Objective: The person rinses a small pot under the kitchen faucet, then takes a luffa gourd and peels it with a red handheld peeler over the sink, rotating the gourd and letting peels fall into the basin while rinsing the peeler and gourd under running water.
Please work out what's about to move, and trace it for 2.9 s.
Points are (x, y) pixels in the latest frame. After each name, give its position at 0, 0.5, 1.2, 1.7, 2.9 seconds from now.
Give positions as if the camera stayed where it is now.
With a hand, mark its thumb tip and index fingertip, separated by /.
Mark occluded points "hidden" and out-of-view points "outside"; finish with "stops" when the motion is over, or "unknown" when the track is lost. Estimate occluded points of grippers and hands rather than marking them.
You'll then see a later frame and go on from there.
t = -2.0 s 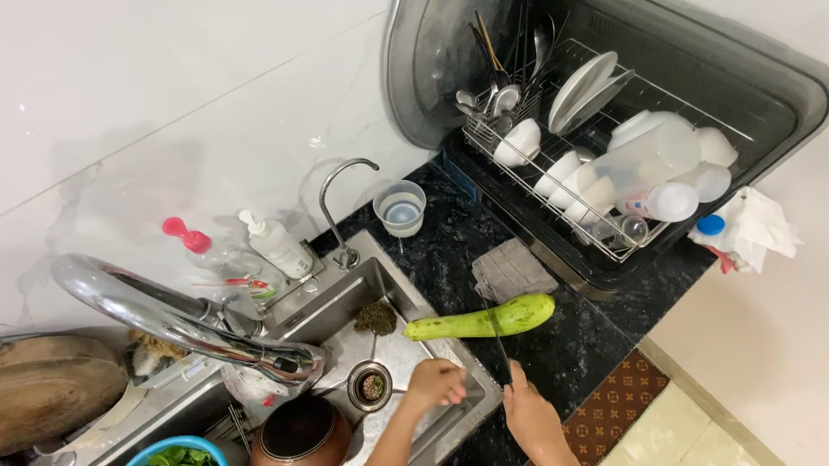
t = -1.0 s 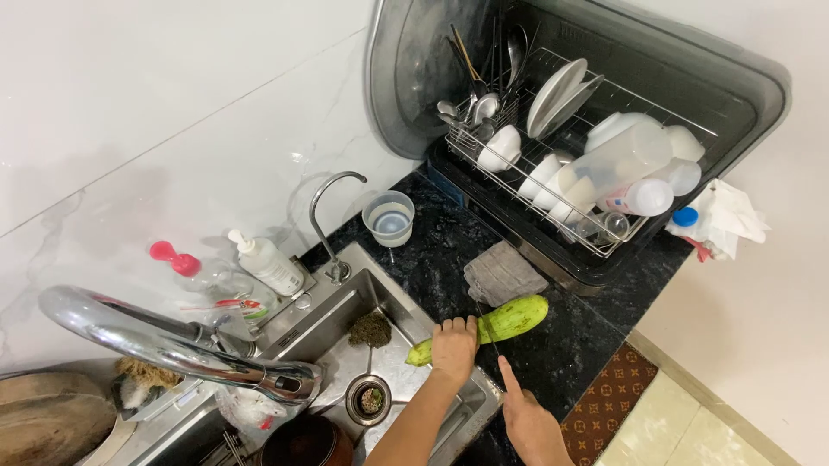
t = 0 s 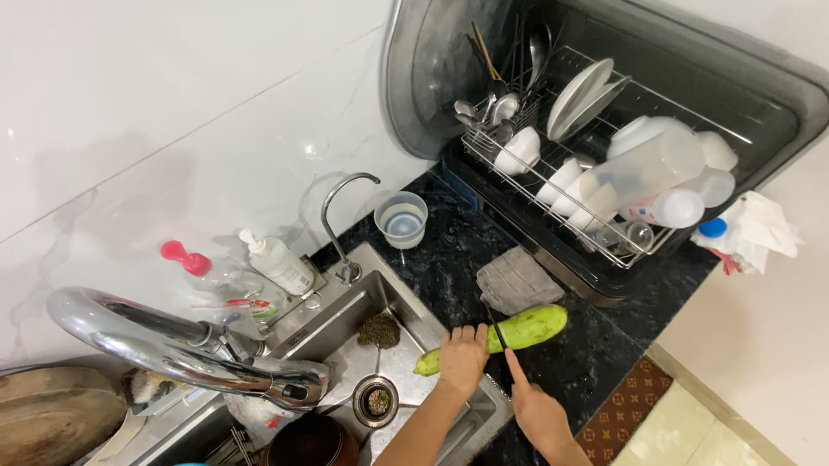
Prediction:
slender green luffa half: (456, 349) (465, 338) (448, 359) (447, 360) (392, 379)
wooden-handled kitchen knife: (505, 347) (506, 349) (520, 382) (511, 391) (496, 350)
left hand: (486, 355)/(483, 328) (469, 355)/(455, 321) (419, 352)/(424, 351) (424, 355)/(420, 353) (365, 371)/(378, 372)
right hand: (513, 394)/(515, 350) (517, 388)/(512, 347) (527, 414)/(532, 382) (517, 425)/(521, 393) (499, 372)/(504, 349)

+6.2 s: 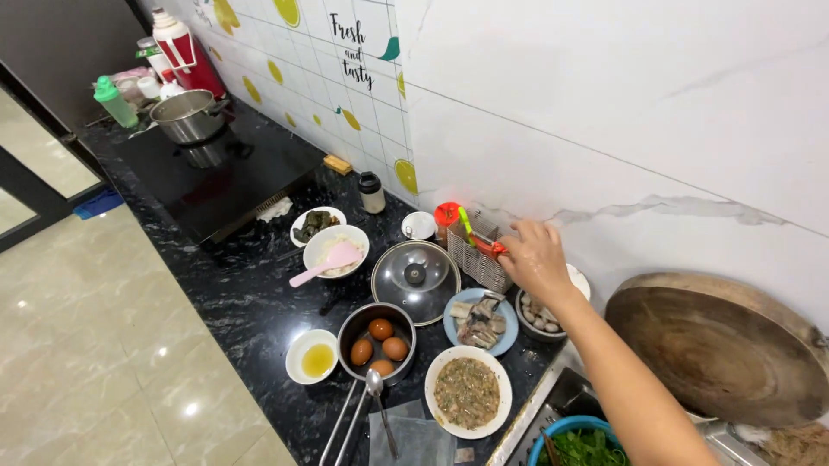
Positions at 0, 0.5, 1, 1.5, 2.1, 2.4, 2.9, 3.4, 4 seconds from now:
red handheld peeler: (499, 250) (498, 221) outside outside outside outside outside outside outside
right hand: (502, 257)/(503, 244) (518, 203)/(523, 200) outside outside outside outside outside outside outside

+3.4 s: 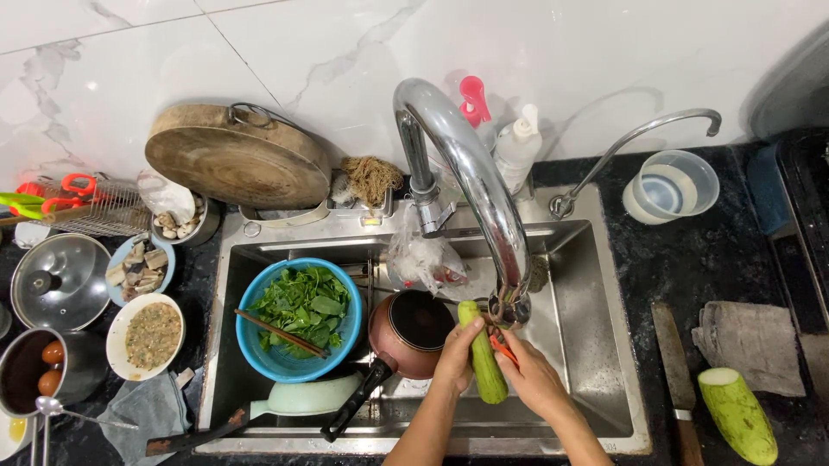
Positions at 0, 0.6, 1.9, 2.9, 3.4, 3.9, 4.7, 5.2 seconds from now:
slender green luffa half: (482, 352) (478, 353) (477, 361) (462, 331) (488, 367) (488, 363) (487, 363) (470, 303)
red handheld peeler: (504, 349) (508, 358) (501, 341) (499, 366) (512, 342) (514, 338) (512, 340) (493, 391)
left hand: (479, 319)/(488, 317) (461, 310)/(488, 322) (470, 316)/(492, 325) (436, 284)/(464, 301) (474, 311)/(497, 321) (478, 310)/(498, 316) (477, 306)/(497, 318) (449, 253)/(474, 275)
right hand: (499, 355)/(507, 328) (497, 364)/(511, 328) (493, 347)/(510, 334) (487, 364)/(499, 347) (497, 339)/(514, 324) (499, 336)/(514, 320) (499, 340)/(512, 325) (485, 395)/(493, 375)

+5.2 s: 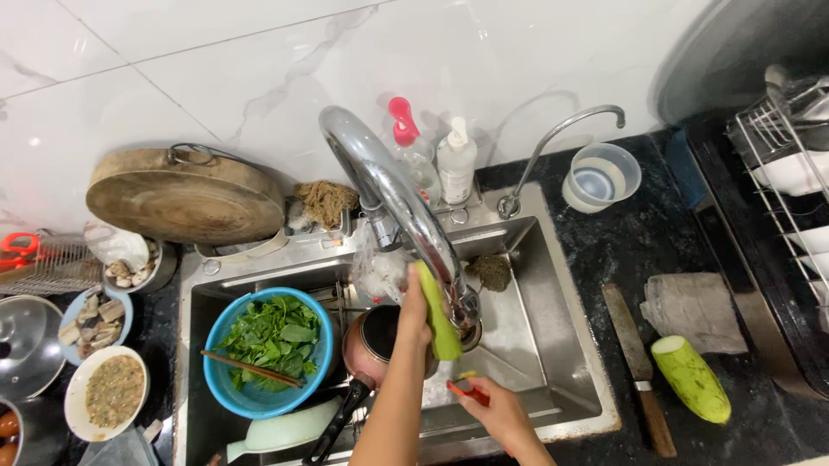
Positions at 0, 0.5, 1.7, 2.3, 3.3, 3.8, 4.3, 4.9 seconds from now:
slender green luffa half: (437, 311) (472, 355) (467, 357) (467, 361) (445, 327) (467, 353) (457, 348) (460, 341)
red handheld peeler: (470, 393) (496, 342) (495, 342) (493, 336) (506, 363) (516, 345) (522, 362) (518, 377)
left hand: (410, 265)/(437, 283) (467, 322)/(480, 323) (467, 317)/(475, 318) (467, 309)/(474, 312) (386, 312)/(419, 303) (439, 346)/(454, 341) (453, 339)/(461, 320) (463, 337)/(472, 320)
right hand: (463, 399)/(468, 378) (486, 339)/(498, 322) (484, 336)/(496, 319) (478, 329)/(487, 314) (494, 342)/(493, 332) (496, 342)/(515, 306) (523, 341)/(518, 316) (503, 364)/(507, 322)

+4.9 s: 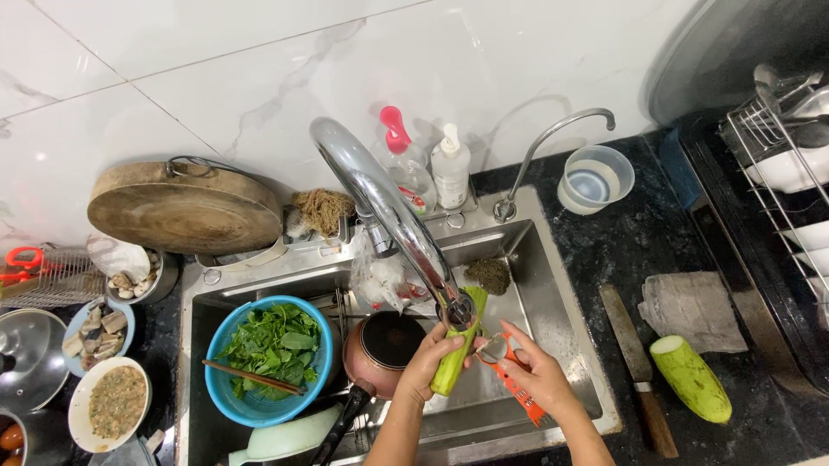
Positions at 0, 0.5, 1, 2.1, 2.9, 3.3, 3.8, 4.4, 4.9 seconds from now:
slender green luffa half: (459, 343) (456, 347) (461, 354) (469, 363) (467, 362) (466, 363) (465, 365) (476, 371) (466, 360)
red handheld peeler: (517, 378) (518, 377) (522, 364) (506, 366) (508, 359) (507, 356) (506, 355) (489, 347) (491, 346)
right hand: (502, 365)/(505, 323) (496, 365)/(505, 320) (514, 344)/(505, 327) (498, 335)/(503, 310) (487, 340)/(504, 309) (484, 339)/(498, 314) (486, 339)/(501, 312) (474, 335)/(498, 311) (473, 332)/(490, 309)

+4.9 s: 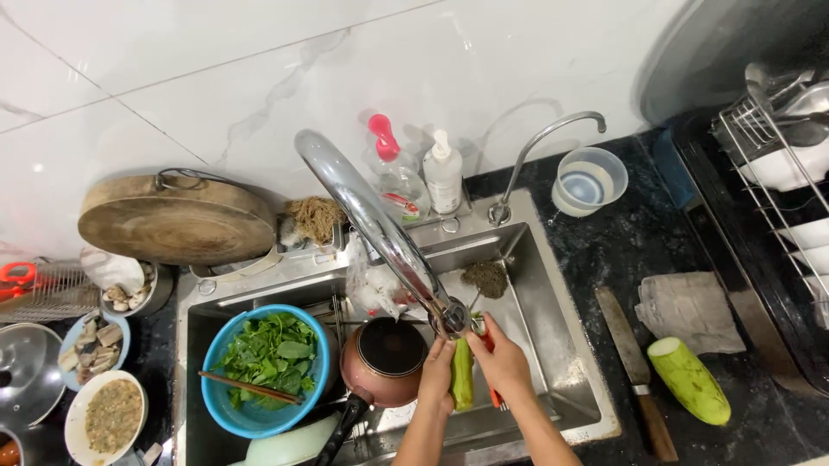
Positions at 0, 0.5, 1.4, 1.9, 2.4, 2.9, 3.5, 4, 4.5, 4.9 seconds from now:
slender green luffa half: (464, 365) (469, 367) (448, 333) (475, 359) (477, 364) (466, 344) (471, 351) (437, 303) (473, 344) (479, 353)
red handheld peeler: (488, 351) (487, 349) (486, 421) (508, 359) (509, 354) (495, 370) (494, 355) (473, 417) (507, 347) (501, 339)
left hand: (451, 342)/(454, 331) (460, 343)/(466, 335) (436, 315)/(443, 315) (471, 337)/(483, 332) (478, 342)/(481, 328) (460, 329)/(467, 327) (465, 329)/(475, 334) (416, 293)/(432, 292) (464, 321)/(473, 321) (472, 330)/(479, 321)
right hand: (470, 337)/(487, 313) (469, 337)/(488, 314) (457, 391)/(472, 369) (493, 344)/(511, 318) (495, 336)/(514, 313) (476, 354)/(490, 334) (480, 342)/(495, 323) (456, 403)/(466, 381) (493, 330)/(508, 311) (486, 326)/(504, 302)

